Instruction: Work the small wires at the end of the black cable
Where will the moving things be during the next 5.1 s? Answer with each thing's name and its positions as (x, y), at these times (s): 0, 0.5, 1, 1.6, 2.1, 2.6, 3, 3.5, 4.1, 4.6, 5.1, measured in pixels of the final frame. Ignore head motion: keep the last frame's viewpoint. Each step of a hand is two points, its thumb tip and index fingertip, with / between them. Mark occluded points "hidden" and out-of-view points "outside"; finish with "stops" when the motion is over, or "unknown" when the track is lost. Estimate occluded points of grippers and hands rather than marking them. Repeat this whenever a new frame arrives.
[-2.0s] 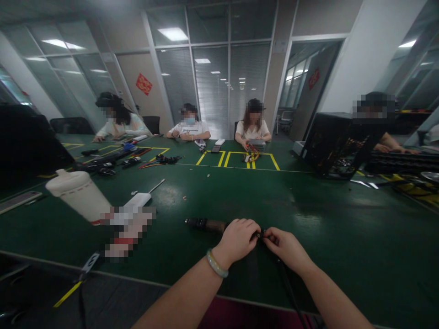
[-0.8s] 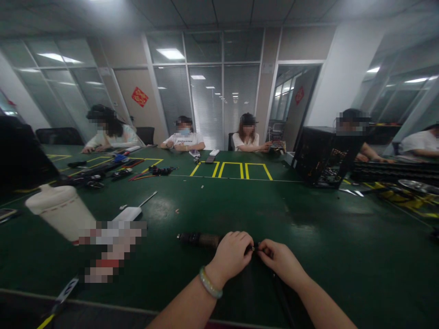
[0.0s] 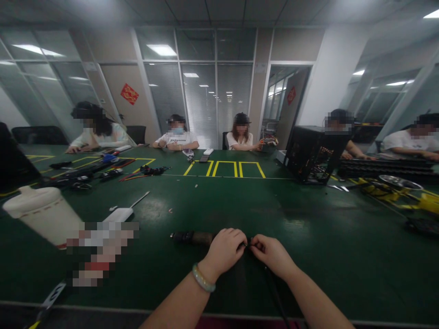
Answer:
black and brown corded electric screwdriver: (206, 239) (207, 238) (207, 239) (206, 239) (207, 237) (207, 223) (207, 219) stops
left hand: (244, 247)/(246, 245) (244, 247)/(246, 243) (244, 247)/(246, 244) (242, 247)/(246, 244) (242, 243)/(245, 242) (240, 226)/(241, 226) (238, 218)/(240, 217) stops
right hand: (254, 249)/(253, 250) (254, 248)/(252, 249) (254, 248)/(253, 250) (254, 248)/(253, 249) (252, 244)/(252, 245) (247, 227)/(247, 229) (244, 218)/(244, 219) stops

